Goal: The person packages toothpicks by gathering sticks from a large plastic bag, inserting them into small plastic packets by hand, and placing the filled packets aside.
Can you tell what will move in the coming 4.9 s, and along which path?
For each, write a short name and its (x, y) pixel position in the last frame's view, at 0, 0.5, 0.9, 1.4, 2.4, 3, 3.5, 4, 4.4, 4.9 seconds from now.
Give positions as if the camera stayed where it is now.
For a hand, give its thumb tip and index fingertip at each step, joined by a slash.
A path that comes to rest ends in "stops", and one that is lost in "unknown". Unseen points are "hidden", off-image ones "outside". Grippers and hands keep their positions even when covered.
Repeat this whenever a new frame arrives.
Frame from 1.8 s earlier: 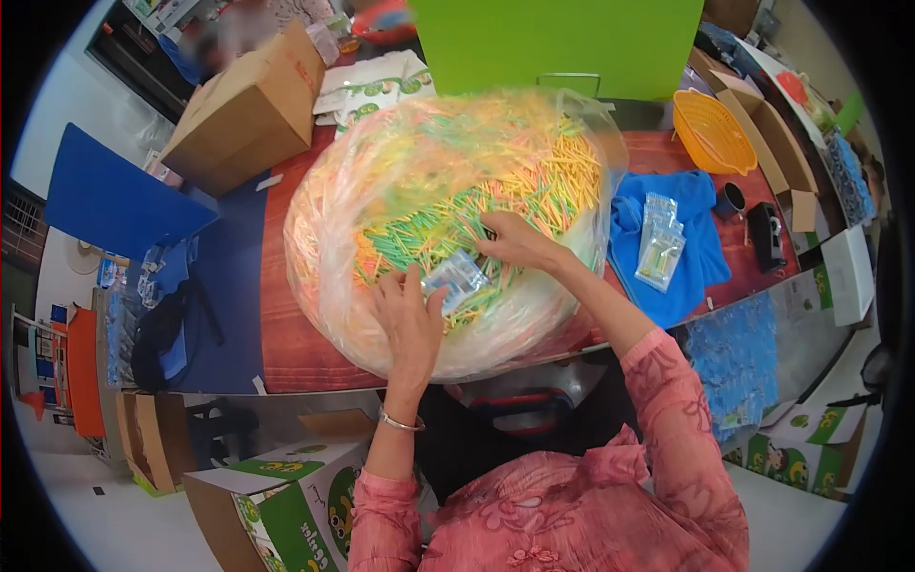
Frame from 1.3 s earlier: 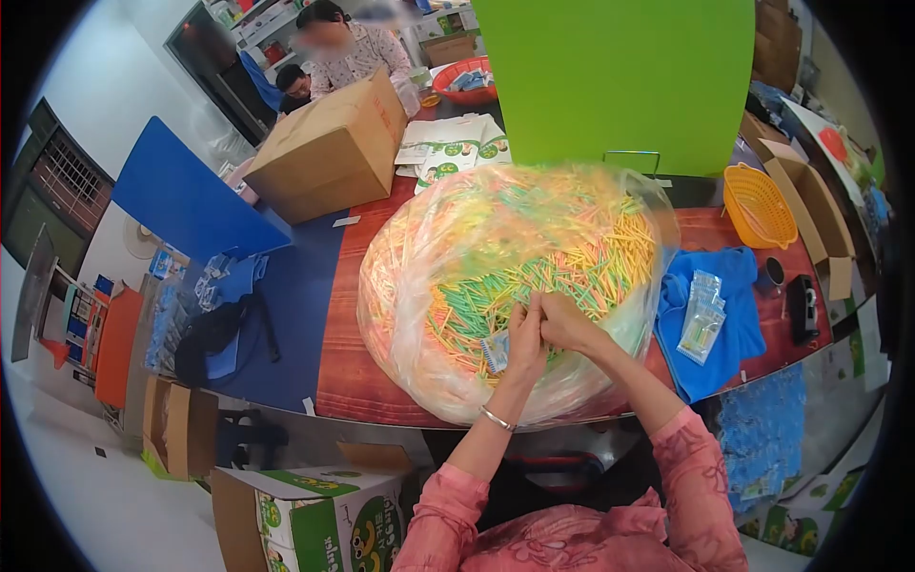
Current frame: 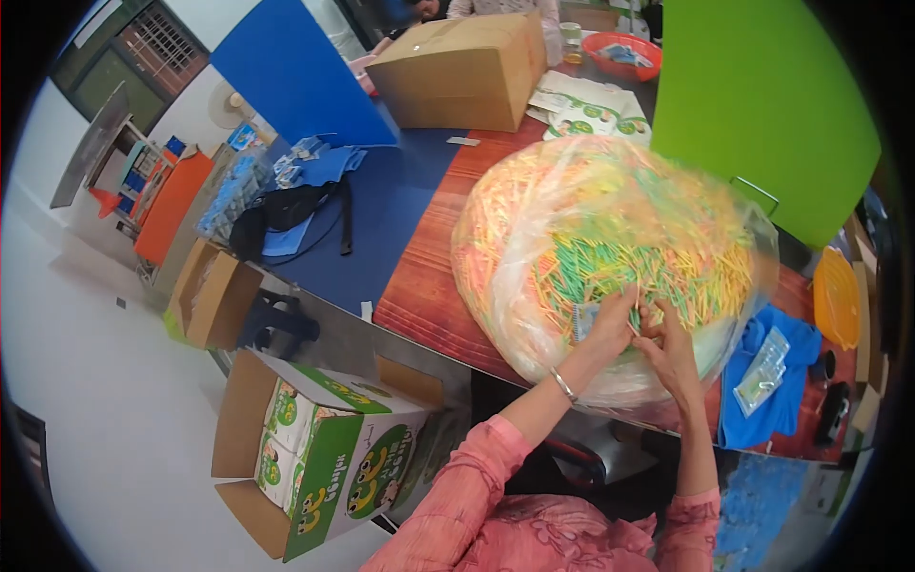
small clear and blue packet: (585, 322) (585, 322) (585, 322) (585, 322) (585, 322) (629, 315) (638, 338) (635, 356) (646, 356) (652, 350)
small bunch of colored sticks: (639, 310) (642, 322) (643, 332) (639, 323) (661, 338) (683, 323) (681, 317) (674, 329) (677, 338) hidden
left hand: (634, 280)/(643, 293) (643, 293)/(646, 300) (651, 319)/(657, 316) (639, 305)/(645, 314) (605, 326)/(607, 304) (624, 308)/(617, 322) (638, 323)/(644, 337) (638, 339)/(638, 344) (646, 350)/(641, 359) (656, 350)/(666, 330)
right hand: (640, 340)/(654, 302) (641, 325)/(653, 311) (637, 363)/(654, 303) (641, 344)/(649, 296) (661, 339)/(665, 331) (694, 317)/(691, 314) (695, 309)/(693, 301) (685, 323)/(681, 320) (687, 330)/(686, 327) (668, 324)/(670, 312)

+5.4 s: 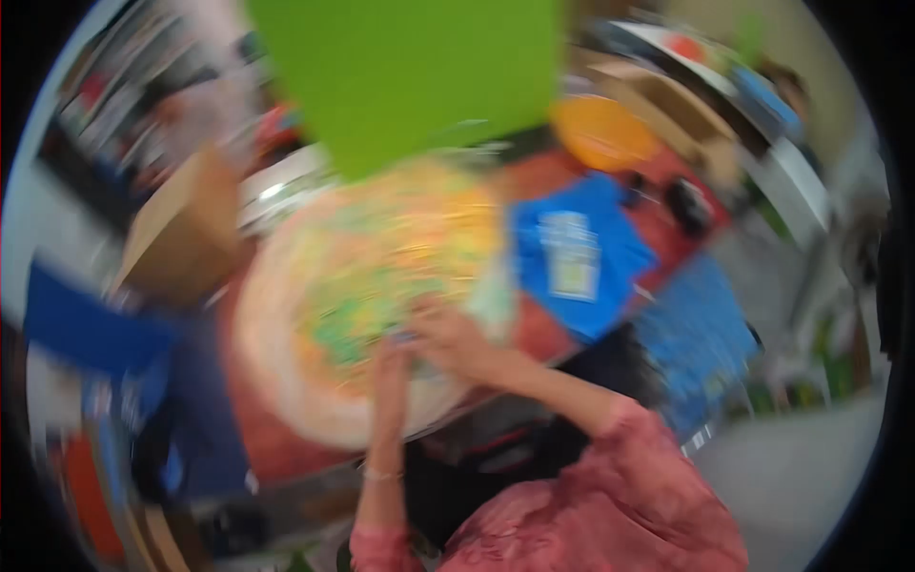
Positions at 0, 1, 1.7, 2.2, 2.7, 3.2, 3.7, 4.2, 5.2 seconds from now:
small clear and blue packet: (406, 340) (429, 355) (422, 358) (426, 359) (450, 357) (450, 348) (564, 279) (573, 274) (584, 271)
left hand: (401, 349)/(405, 333) (388, 340)/(398, 332) (384, 345)/(394, 349) (393, 348)/(404, 355) (419, 344)/(429, 355) (445, 353)/(446, 337) (438, 338)/(436, 329) (419, 332)/(415, 329) (443, 315)/(443, 307)
right hand: (411, 349)/(406, 332) (574, 360)/(578, 353) (559, 381)/(562, 374) (512, 403)/(513, 390) (445, 353)/(443, 341) (449, 342)/(449, 333) (557, 270)/(559, 264) (564, 264)/(564, 248) (573, 268)/(608, 234)

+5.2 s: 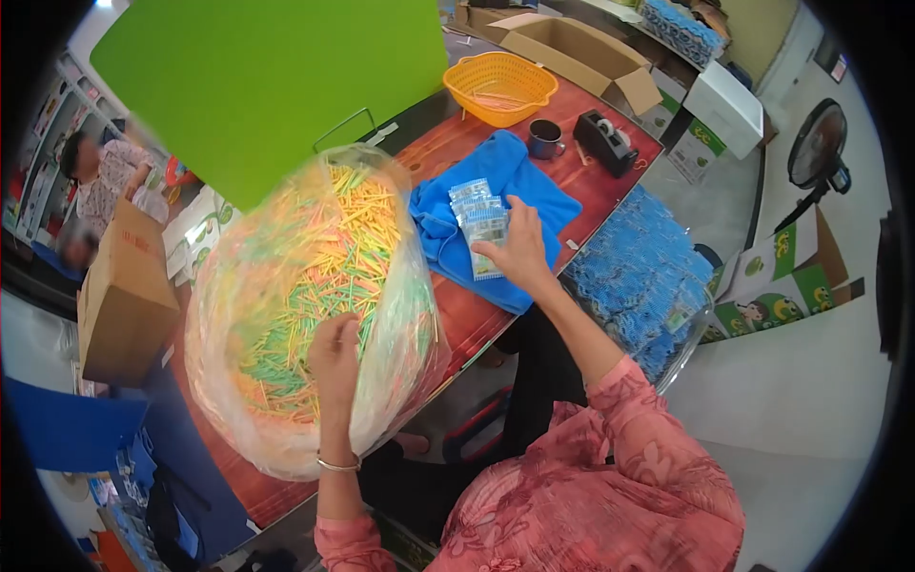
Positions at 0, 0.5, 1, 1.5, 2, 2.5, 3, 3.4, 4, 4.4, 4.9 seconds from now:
stack of filled packets: (478, 217) (482, 229) (501, 251) (495, 261) (693, 316) (677, 319) (672, 324) (666, 321) (675, 321) hidden hidden
left hand: (354, 327)/(354, 319) (482, 257)/(453, 225) (497, 271)/(477, 233) (484, 281)/(478, 254) (529, 311)/(533, 280) (489, 326)/(486, 302) (489, 345)/(489, 327) (486, 352)/(488, 340) (427, 373)/(425, 358) (369, 405)/(366, 391) (380, 423)/(352, 400)
right hand: (482, 241)/(511, 196) (473, 236)/(487, 192) (499, 288)/(505, 230) (504, 284)/(504, 246) (678, 324)/(694, 307) (665, 324)/(685, 315) (662, 331)/(680, 332) (656, 322)/(672, 322) (663, 322)/(676, 325) (666, 325)/(669, 325) (495, 383)/(495, 376)

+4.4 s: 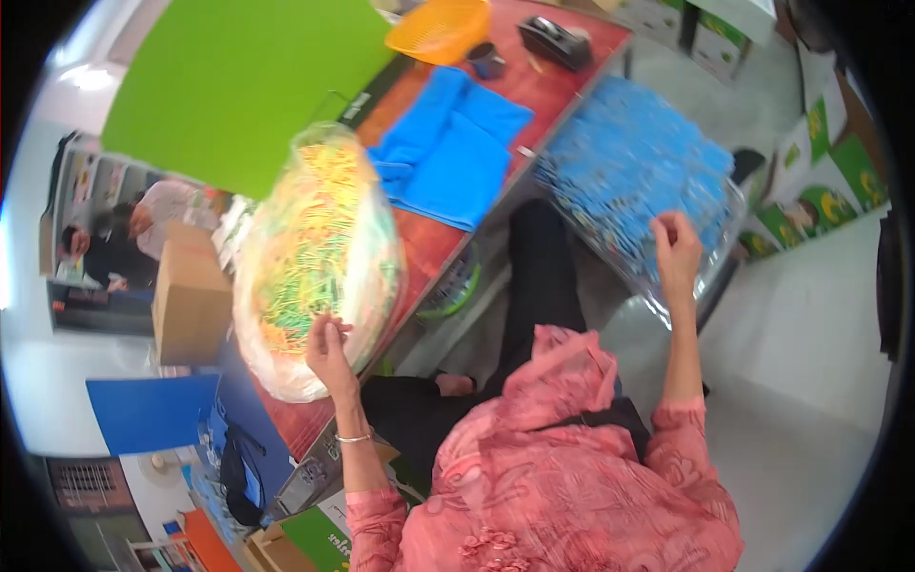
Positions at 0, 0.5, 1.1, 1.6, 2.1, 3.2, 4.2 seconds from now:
large plastic bag of colored sticks: (317, 265) (317, 271) (320, 267) (317, 260) (337, 274) stops
left hand: (330, 326)/(330, 315) (351, 346)/(324, 325) (266, 306)/(267, 297) (276, 319)/(265, 306) (413, 370)/(403, 358) (412, 363)/(414, 360) (421, 364)/(426, 363)
right hand: (656, 224)/(661, 223) (441, 299)/(441, 293) (471, 319)/(473, 309) (459, 326)/(463, 314) (442, 270)/(446, 275) (443, 299)/(441, 303) (449, 304)/(450, 305)

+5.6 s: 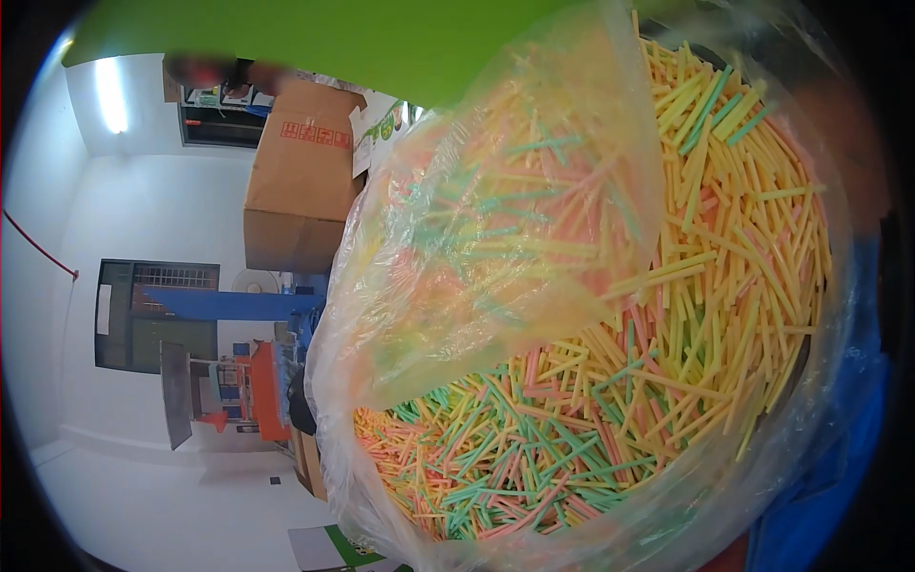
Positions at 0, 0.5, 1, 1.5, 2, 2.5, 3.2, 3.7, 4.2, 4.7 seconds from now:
stack of empty blue printed packets: hidden hidden hidden (711, 487) (664, 488) (665, 487) (616, 526) (618, 550) (619, 571) outside
left hand: (590, 497)/(597, 497) (592, 499)/(599, 498) (565, 515)/(571, 515) (589, 470)/(593, 471) (611, 423)/(615, 424) (602, 413)/(599, 413) (621, 513)/(632, 503) (569, 533)/(576, 519) outside outside
right hand: (678, 434)/(675, 433) (683, 436)/(678, 436) (699, 468)/(692, 464) (710, 483)/(701, 476) (677, 492)/(670, 490) (675, 491)/(671, 489) (628, 526)/(635, 510) (600, 543)/(621, 522) (641, 530)/(645, 520) outside

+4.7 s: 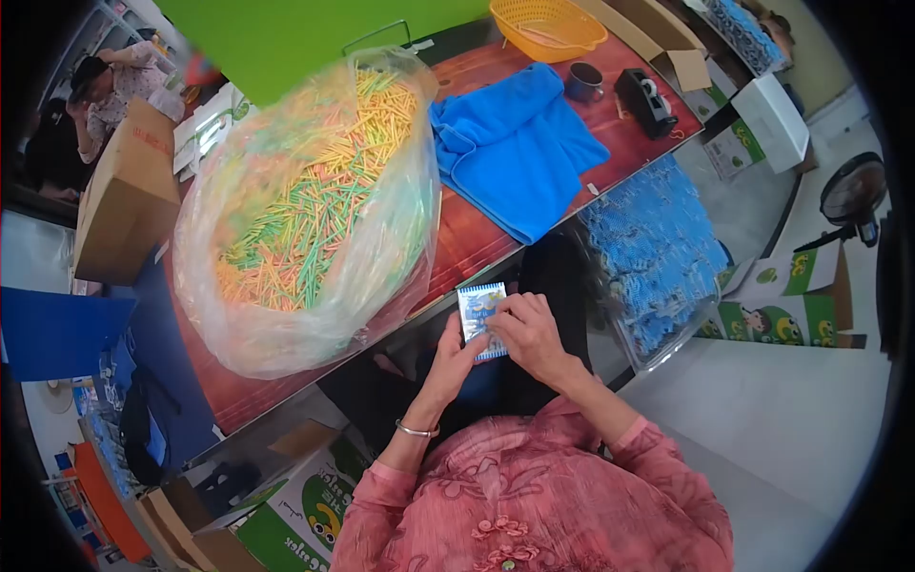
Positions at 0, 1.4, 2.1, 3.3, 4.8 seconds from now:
stack of empty blue printed packets: (483, 320) (417, 292) (432, 312) (381, 266) (265, 336)
thin rubber band: (485, 320) (509, 162) hidden (501, 175) (501, 175)
left hand: (488, 338)/(482, 312) (415, 308)/(403, 269) (402, 302)/(439, 297) (358, 255)/(358, 238) (239, 326)/(250, 320)
right hand: (497, 329)/(495, 324) (504, 153)/(511, 153) (450, 298)/(429, 287) (396, 279)/(401, 269) (364, 345)/(363, 335)

